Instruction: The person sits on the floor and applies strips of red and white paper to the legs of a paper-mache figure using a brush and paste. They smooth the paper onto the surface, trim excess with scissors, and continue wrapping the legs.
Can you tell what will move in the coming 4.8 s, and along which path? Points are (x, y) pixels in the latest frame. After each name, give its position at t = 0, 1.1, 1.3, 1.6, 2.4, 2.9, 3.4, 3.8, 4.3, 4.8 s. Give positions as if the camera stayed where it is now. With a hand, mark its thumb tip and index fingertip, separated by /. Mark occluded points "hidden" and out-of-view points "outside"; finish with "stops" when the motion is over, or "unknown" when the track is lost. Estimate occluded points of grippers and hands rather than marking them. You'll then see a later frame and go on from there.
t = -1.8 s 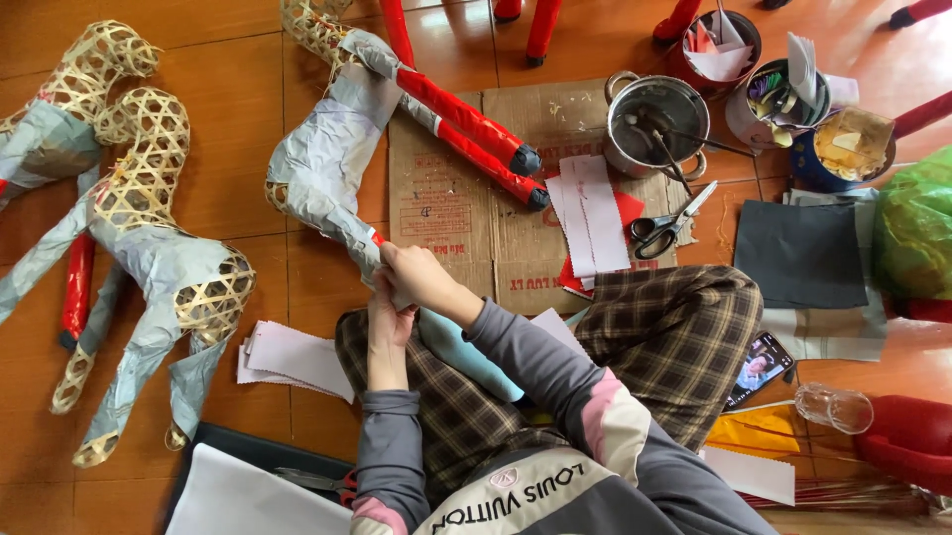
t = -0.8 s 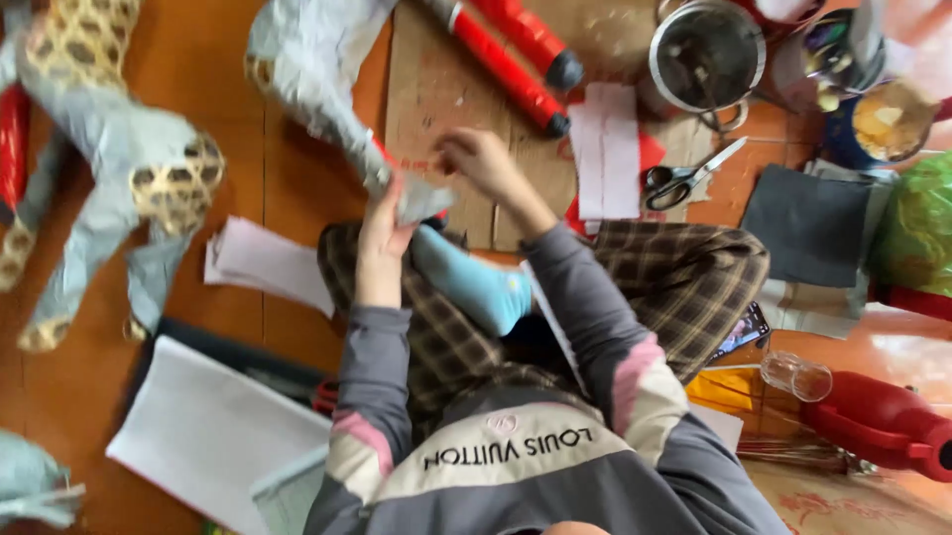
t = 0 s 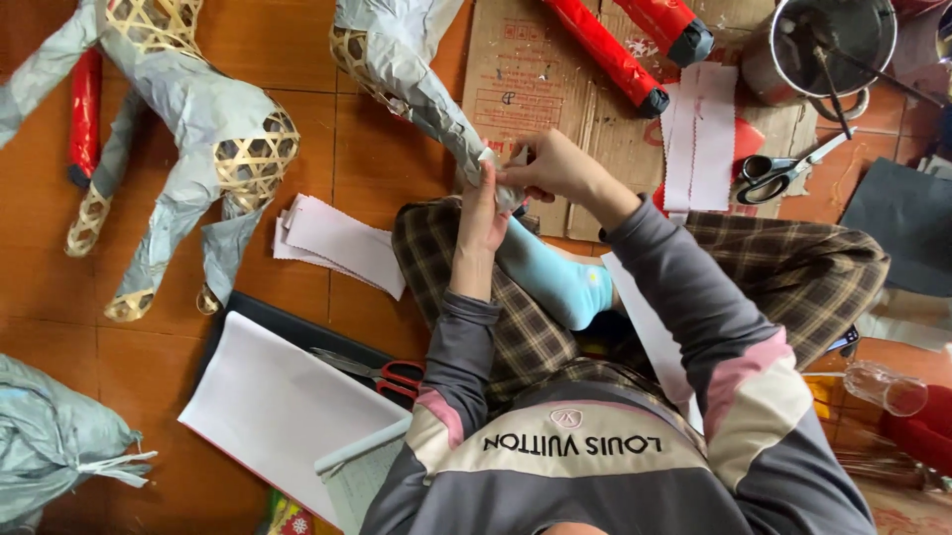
paper-mache horse figure with red legs: (405, 21) (405, 20) (404, 17) (412, 16) outside outside outside outside outside outside
black paper sheet: (904, 226) (904, 226) (904, 226) (904, 226) (904, 226) (904, 226) (904, 226) (904, 226) outside (610, 162)
left hand: (488, 151)/(490, 149) (488, 155)/(499, 139) (487, 156)/(493, 141) (490, 154)/(499, 145) (483, 158)/(493, 154) (475, 148)/(486, 135) (470, 153)/(490, 146) (468, 147)/(488, 145) (487, 152)/(500, 151) (489, 140)/(494, 144)
right hand: (500, 177)/(514, 173) (500, 168)/(500, 164) (496, 218)/(503, 144) (507, 216)/(504, 151) (523, 216)/(509, 171) (891, 245)/(907, 226) (886, 241)/(894, 244) (869, 234)/(872, 235) outside (693, 211)/(695, 214)

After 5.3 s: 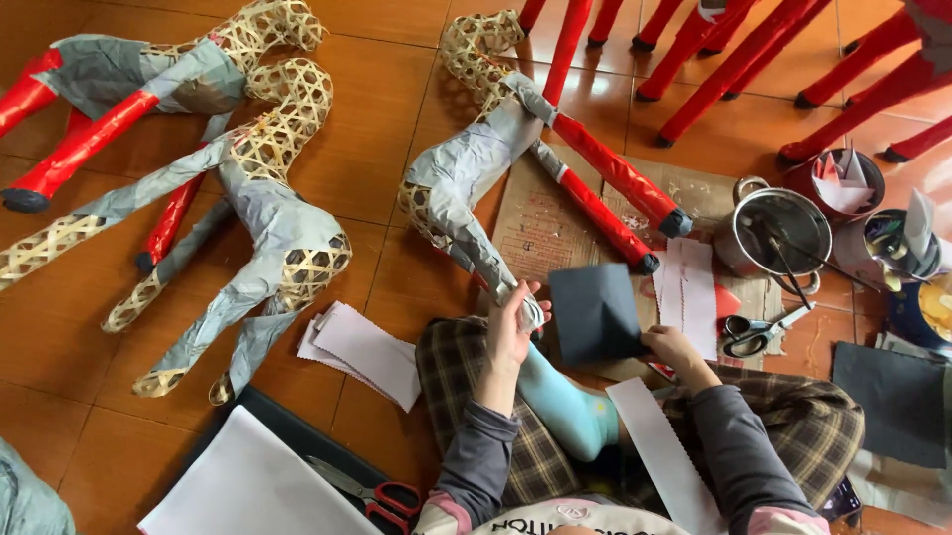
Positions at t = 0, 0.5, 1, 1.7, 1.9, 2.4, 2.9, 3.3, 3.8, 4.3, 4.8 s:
paper-mache horse figure with red legs: (473, 163) (469, 165) (462, 156) (442, 178) (443, 181) (443, 180) (443, 171) (459, 158) (465, 153) (447, 176) (445, 191)
black paper sheet: (595, 314) (585, 323) (549, 334) (526, 333) (534, 335) (527, 328) (492, 303) (505, 303) (525, 300) (528, 294) (533, 299)
left hand: (521, 279)/(520, 282) (520, 283)/(509, 280) (490, 265)/(486, 265) (477, 329)/(504, 315) (479, 322)/(497, 313) (473, 318)/(492, 308) (505, 310)/(500, 301) (506, 301)/(505, 299) (504, 277)/(507, 285) (515, 272)/(500, 259) (522, 284)/(495, 270)
right hand: (643, 352)/(642, 339) (601, 326)/(615, 315) (563, 314)/(555, 280) (537, 301)/(527, 280) (547, 298)/(532, 268) (546, 344)/(525, 319) (503, 290)/(517, 284) (493, 282)/(505, 266) (495, 282)/(488, 247) (491, 273)/(488, 246) (543, 312)/(549, 306)

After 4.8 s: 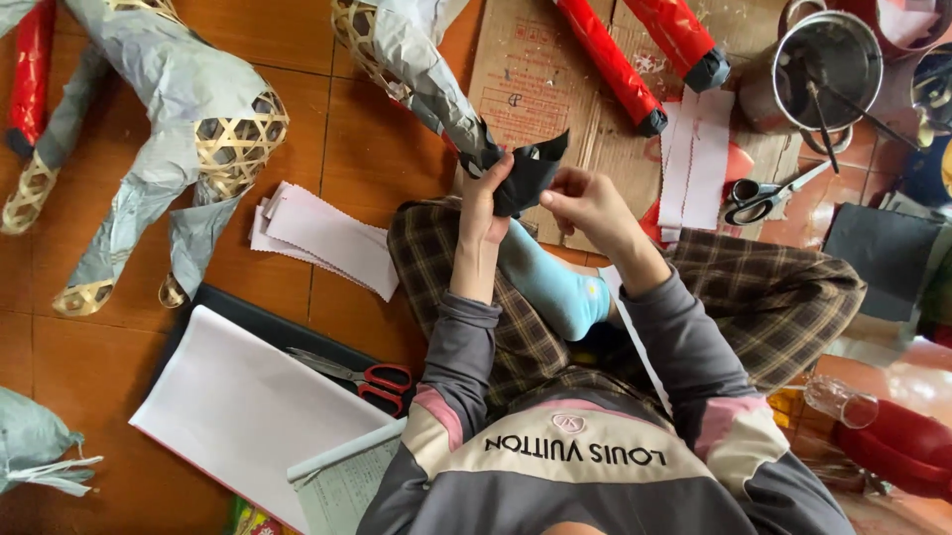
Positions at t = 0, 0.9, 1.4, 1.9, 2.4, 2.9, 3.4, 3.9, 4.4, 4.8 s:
paper-mache horse figure with red legs: (409, 22) (411, 23) outside outside outside outside outside outside (473, 21) (460, 8)
black paper sheet: (524, 175) (510, 185) (510, 186) (510, 190) (512, 197) (510, 198) (504, 198) (476, 188) (474, 200) (470, 196)
red and white paper strip: (640, 342) (640, 342) (640, 342) (640, 342) (640, 342) (640, 342) (640, 342) (707, 374) (727, 359) outside
left hand: (512, 158)/(479, 139) (510, 166)/(486, 137) (508, 156)/(497, 137) (502, 154)/(514, 153) (507, 158)/(504, 165) (510, 164)/(503, 169) (497, 155)/(509, 159) (461, 144)/(484, 150) (468, 160)/(481, 164) (462, 159)/(478, 162)
right hand: (540, 197)/(546, 188) (511, 169)/(518, 152) (508, 166)/(506, 154) (505, 158)/(502, 155) (505, 161)/(500, 155) (495, 165)/(507, 149) (619, 275)/(635, 255) (650, 299)/(660, 259) (675, 280)/(674, 281) (918, 199)/(910, 189)

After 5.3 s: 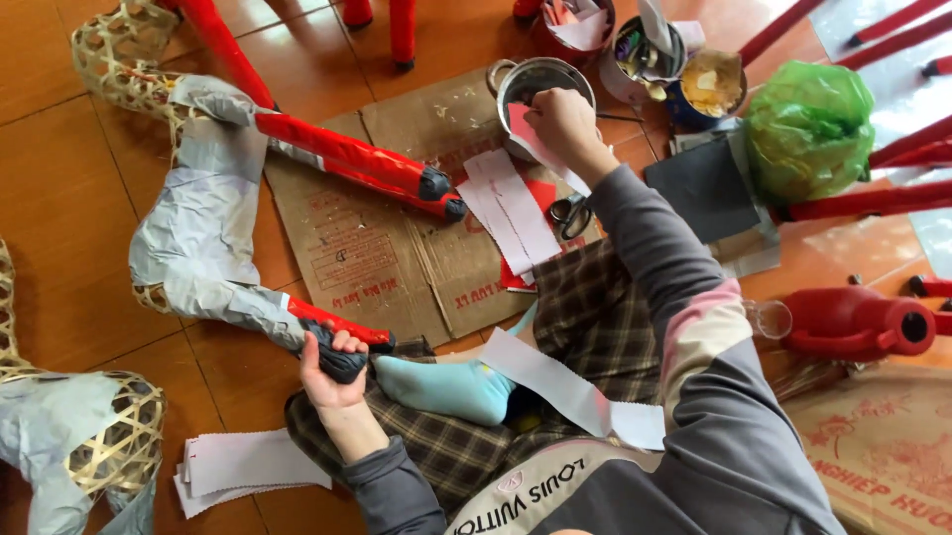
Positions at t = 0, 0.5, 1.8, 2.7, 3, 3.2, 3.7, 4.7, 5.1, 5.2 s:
paper-mache horse figure with red legs: (205, 211) (206, 212) (188, 230) (187, 226) (194, 227) (193, 224) (174, 263) (178, 276) (158, 276) (158, 271)
black paper sheet: (338, 358) (341, 351) hidden hidden (357, 347) (360, 332) (344, 346) (352, 350) hidden hidden
red and white paper strip: (543, 149) (541, 160) (344, 406) (426, 352) (411, 351) (373, 341) (232, 369) (239, 364) (279, 405) (285, 408)
left hand: (309, 338)/(326, 327) (311, 328)/(329, 313) (285, 337)/(323, 318) (284, 362)/(308, 334) (317, 340)/(322, 336) (315, 332)/(319, 329) (304, 351)/(313, 344) (322, 339)/(316, 327) (311, 340)/(320, 326) (296, 347)/(316, 328)
right hand: (535, 116)/(541, 120) (517, 111)/(520, 119) (306, 360)/(273, 350) (315, 388)/(296, 359) (347, 336)/(347, 332) (379, 307)/(381, 347) (331, 293)/(340, 294) (350, 299)/(351, 275) (313, 357)/(292, 337) (308, 358)/(294, 330)

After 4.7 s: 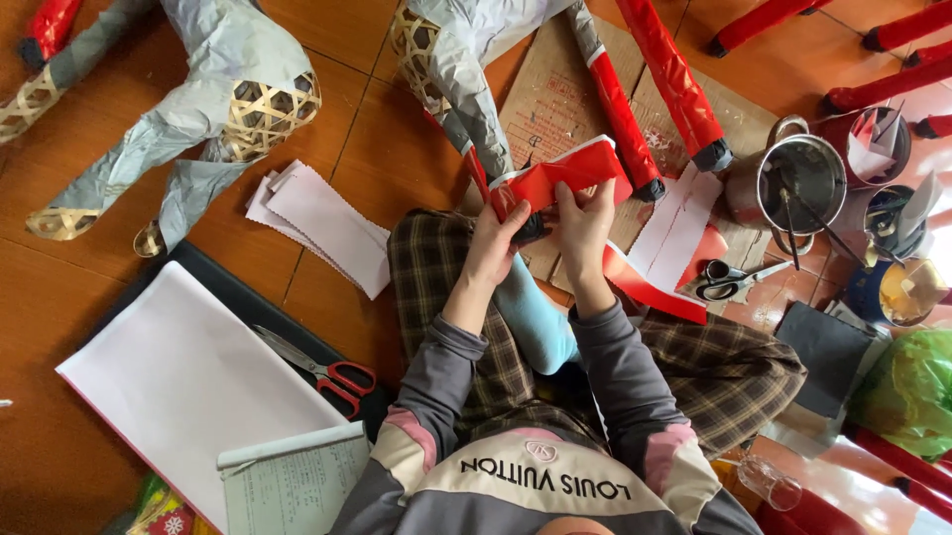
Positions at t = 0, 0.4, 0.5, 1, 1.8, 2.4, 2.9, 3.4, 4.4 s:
paper-mache horse figure with red legs: (476, 27) (478, 11) (483, 7) (496, 1) outside outside outside (480, 15) outside
red and white paper strip: (573, 171) (594, 243) (596, 250) (611, 261) (454, 193) (580, 63) (564, 106) (584, 147) (464, 181)
left hand: (535, 199)/(518, 181) (510, 187)/(514, 183) (498, 183)/(516, 181) (475, 196)/(520, 197) (430, 183)/(376, 161) (579, 144)/(556, 96) (542, 179)/(523, 168) (543, 183)/(488, 170) (453, 167)/(400, 153)
right hand: (566, 186)/(588, 169) (526, 208)/(530, 176) (516, 204)/(528, 170) (483, 196)/(528, 150) (498, 163)/(500, 175) (522, 160)/(524, 166) (573, 127)/(571, 137) (627, 155)/(615, 179) (503, 141)/(490, 179)

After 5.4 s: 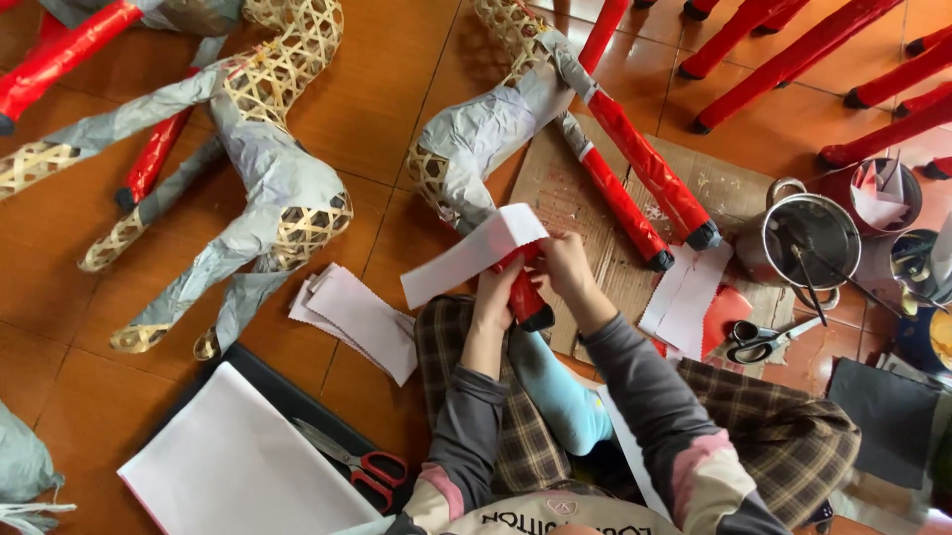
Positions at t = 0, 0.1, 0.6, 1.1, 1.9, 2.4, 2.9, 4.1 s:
paper-mache horse figure with red legs: (488, 126) (491, 125) (477, 122) (472, 128) (476, 127) (458, 134) (455, 127) (459, 118)
black paper sheet: (537, 318) (537, 323) (538, 322) (535, 322) (529, 320) (528, 319) (516, 323) (517, 318)
red and white paper strip: (503, 238) (523, 225) (609, 175) (519, 212) (426, 194) (511, 190) (546, 185) (484, 261)
left hand: (529, 244)/(516, 248) (529, 253)/(511, 253) (531, 258)/(496, 236) (534, 265)/(482, 238) (472, 195)/(420, 177) (483, 234)/(493, 225) (497, 240)/(471, 225) (481, 198)/(434, 173)
right hand: (539, 235)/(533, 232) (564, 222)/(553, 213) (715, 113)/(738, 95) (464, 224)/(487, 244) (474, 261)/(481, 232) (502, 208)/(498, 220) (597, 142)/(598, 143) (462, 188)/(458, 207)

